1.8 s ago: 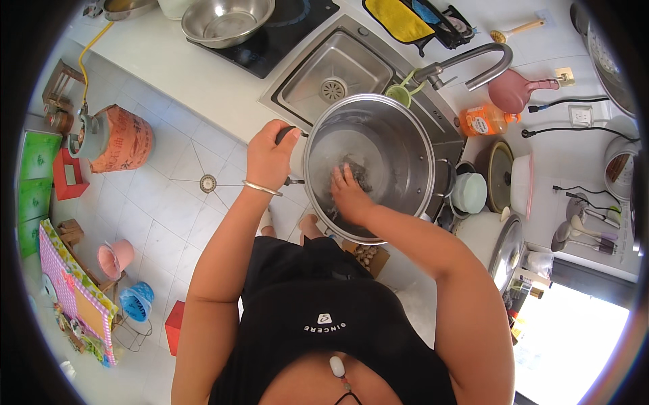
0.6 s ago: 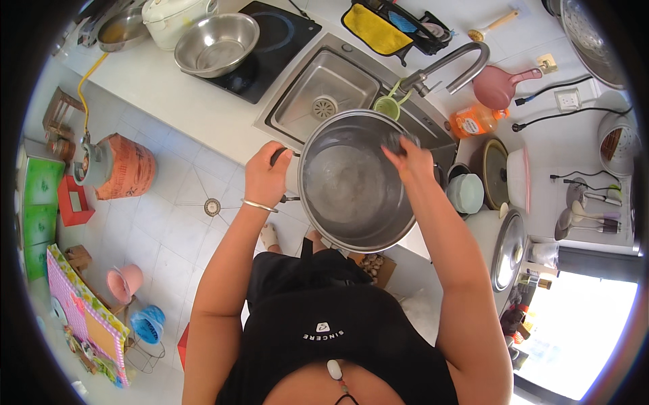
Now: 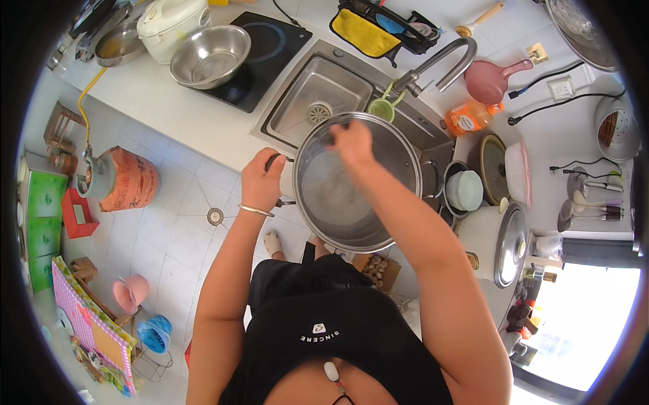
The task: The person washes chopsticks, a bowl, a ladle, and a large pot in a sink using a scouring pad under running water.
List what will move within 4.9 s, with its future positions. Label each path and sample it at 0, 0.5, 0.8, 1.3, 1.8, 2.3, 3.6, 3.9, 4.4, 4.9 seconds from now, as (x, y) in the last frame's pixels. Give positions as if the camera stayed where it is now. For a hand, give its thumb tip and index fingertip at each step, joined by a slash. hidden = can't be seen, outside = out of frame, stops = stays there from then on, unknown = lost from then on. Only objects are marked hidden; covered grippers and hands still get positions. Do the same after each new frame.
large stainless steel pot: (357, 182) (355, 182) (356, 180) (354, 182) (354, 182) (383, 160) (387, 162) (425, 138) (412, 148) (406, 156)
steel wool scouring pad: (338, 128) (364, 178) (313, 187) (359, 186) (414, 186) (415, 171) (359, 165) (398, 140) (415, 120) (432, 99)
left hand: (282, 158)/(281, 161) (277, 157)/(276, 164) (276, 158)/(275, 164) (277, 157)/(276, 164) (267, 160)/(267, 166) (355, 85)/(347, 73) (476, 123)/(457, 111) (414, 103)/(396, 92) (374, 123)/(367, 111) (358, 172)/(350, 161)
right hand: (334, 129)/(334, 128) (369, 188)/(364, 181) (318, 193)/(313, 187) (394, 190)/(390, 181) (414, 194)/(422, 177) (421, 172)/(415, 171) (361, 162)/(357, 165) (402, 133)/(399, 137) (414, 98)/(414, 93) (437, 104)/(437, 98)

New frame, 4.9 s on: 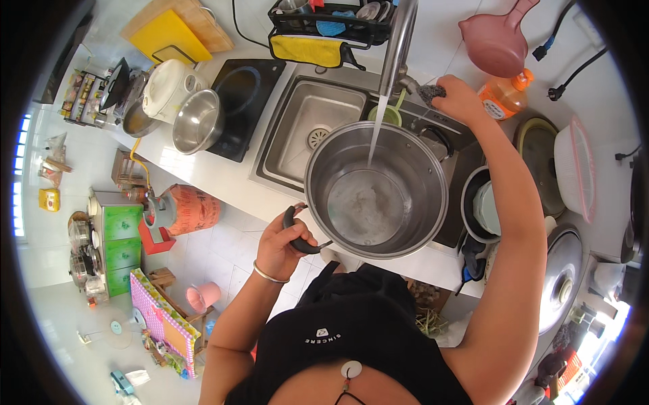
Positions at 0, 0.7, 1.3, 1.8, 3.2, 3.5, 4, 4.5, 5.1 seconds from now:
large stainless steel pot: (375, 190) (375, 196) (359, 174) (354, 169) (345, 158) (339, 156) (357, 160) (358, 161) (339, 156)
steel wool scouring pad: (431, 94) (404, 164) (382, 176) (386, 218) (329, 114) (321, 196) (351, 176) (399, 191) (422, 184)
left hand: (298, 225)/(303, 208) (309, 246)/(326, 223) (305, 240)/(311, 209) (306, 234)/(312, 204) (287, 218)/(298, 197) (285, 220)/(298, 197) (299, 216)/(310, 193) (284, 190)/(300, 171) (260, 140)/(268, 147)
right hand: (436, 99)/(439, 90) (408, 172)/(407, 157) (388, 188)/(383, 178) (382, 225)/(375, 210) (322, 119)/(338, 112) (324, 207)/(313, 196) (350, 181)/(355, 173) (397, 203)/(393, 194) (417, 187)/(419, 176)

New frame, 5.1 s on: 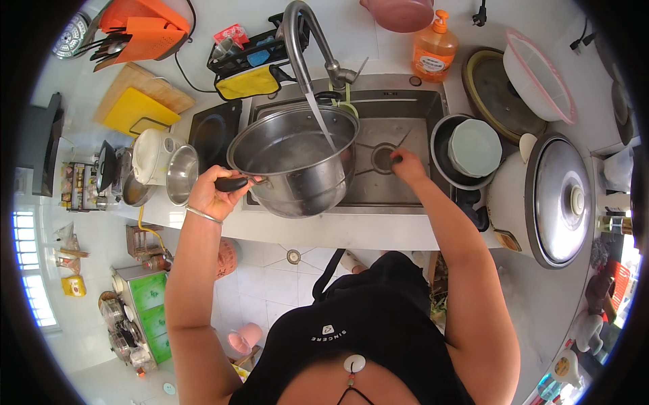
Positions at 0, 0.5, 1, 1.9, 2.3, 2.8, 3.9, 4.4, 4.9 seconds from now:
large stainless steel pot: (295, 159) (293, 159) (268, 164) (270, 182) (269, 190) (274, 179) (342, 151) (328, 150) (333, 139)
steel wool scouring pad: (396, 160) hidden hidden hidden (384, 192) (384, 192) (373, 128) (322, 107) (327, 124)
left hand: (226, 169)/(235, 173) (279, 153)/(280, 159) (346, 151)/(312, 158) (286, 218)/(257, 195) (261, 174)/(239, 183) (248, 153)/(235, 173) (308, 112)/(311, 120) (285, 96)/(295, 106) (291, 95)/(298, 104)
right hand: (392, 164)/(392, 154) (337, 162)/(334, 152) (323, 174)/(317, 164) (325, 182)/(328, 182) (325, 137)/(327, 150) (348, 142)/(347, 136) (384, 133)/(371, 102) (322, 126)/(315, 104) (336, 130)/(324, 114)

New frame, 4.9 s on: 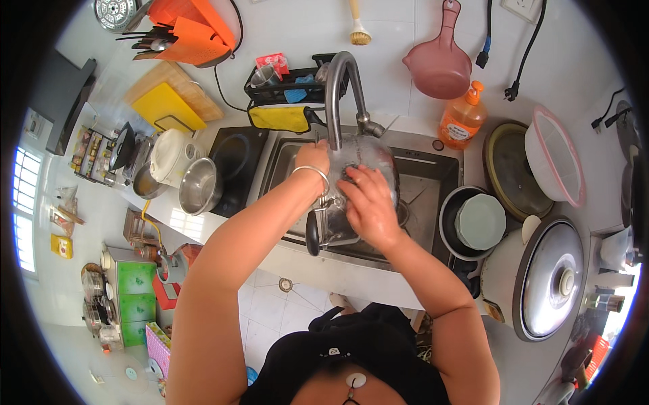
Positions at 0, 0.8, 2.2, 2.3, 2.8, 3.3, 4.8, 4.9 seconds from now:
large stainless steel pot: (353, 190) (357, 202) (328, 172) (317, 175) (296, 195) (296, 209) (320, 226) (321, 227)
steel wool scouring pad: (351, 176) (362, 174) (372, 203) (362, 200) (376, 204) (387, 208) (382, 238) (382, 238)
left hand: (323, 139)/(327, 149) (335, 156)/(335, 167) (278, 142)/(295, 132) (264, 151)/(279, 141) (236, 190)/(242, 188) (238, 206)/(249, 203) (288, 239)/(287, 241) (289, 240)/(288, 242)
right hand: (359, 188)/(351, 171) (370, 187)/(362, 170) (372, 208)/(378, 195) (357, 205)/(366, 189) (359, 195)/(354, 187) (378, 206)/(387, 196) (386, 223)/(383, 214) (384, 227)/(381, 215)

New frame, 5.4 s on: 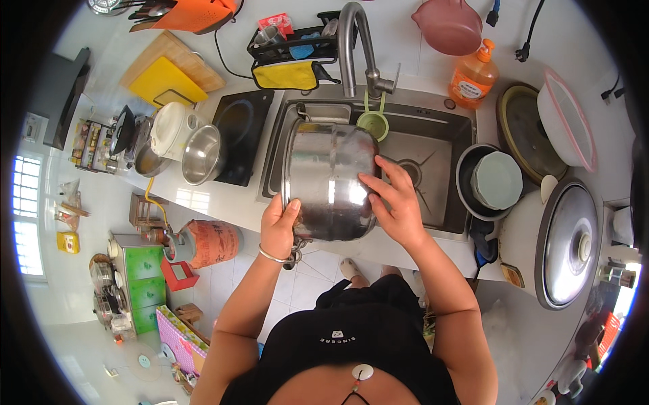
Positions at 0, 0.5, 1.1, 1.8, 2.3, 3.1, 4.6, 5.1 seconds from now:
large stainless steel pot: (331, 182) (334, 182) (345, 176) (330, 179) (325, 180) (320, 181) (327, 180) (325, 184)
steel wool scouring pad: (395, 199) (395, 199) (406, 197) (423, 152) (343, 139) (326, 154) (339, 164) (338, 156)
left hand: (296, 201)/(298, 207) (300, 204)/(302, 208) (308, 224)/(314, 230) (293, 220)/(300, 222) (289, 212)/(299, 215) (286, 209)/(295, 214) (293, 210)/(300, 218) (296, 210)/(302, 221)
right hand: (377, 196)/(366, 178) (389, 168)/(385, 151) (400, 198)/(407, 191) (427, 158)/(424, 144) (338, 153)/(333, 127) (331, 161)/(316, 152) (342, 177)/(325, 164) (340, 170)/(327, 156)

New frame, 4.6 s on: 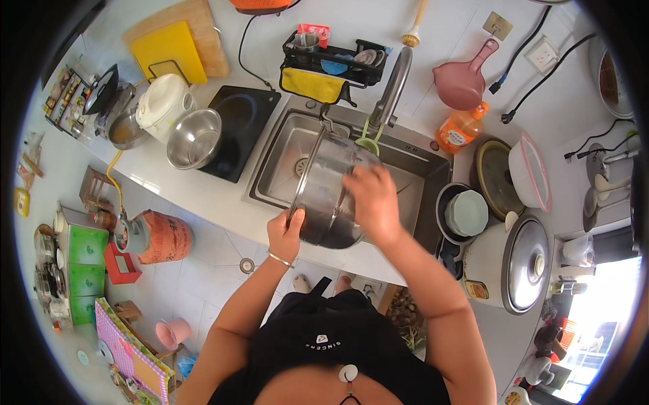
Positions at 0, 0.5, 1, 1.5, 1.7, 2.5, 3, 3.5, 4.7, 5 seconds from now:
large stainless steel pot: (336, 190) (338, 193) (335, 191) (340, 187) (341, 195) (337, 187) (330, 187) (330, 189) (315, 189) (311, 197)
steel wool scouring pad: (357, 177) (360, 170) (343, 187) (325, 205) (325, 208) (327, 220) (322, 227) (319, 222) (352, 170) (330, 161)
left hand: (299, 213)/(301, 222) (307, 213)/(306, 225) (303, 222)/(306, 237) (297, 211)/(304, 227) (296, 214)/(300, 231) (290, 203)/(300, 223) (292, 190)/(294, 216) (292, 157)/(308, 163) (307, 244)/(302, 237) (310, 272)/(305, 249)
right hand: (361, 189)/(350, 174) (361, 182)/(354, 167) (329, 187)/(321, 171) (316, 215)/(306, 190) (326, 157)/(321, 128) (322, 236)/(313, 214) (327, 239)/(316, 221) (321, 238)/(308, 224) (353, 176)/(357, 156) (336, 168)/(337, 147)

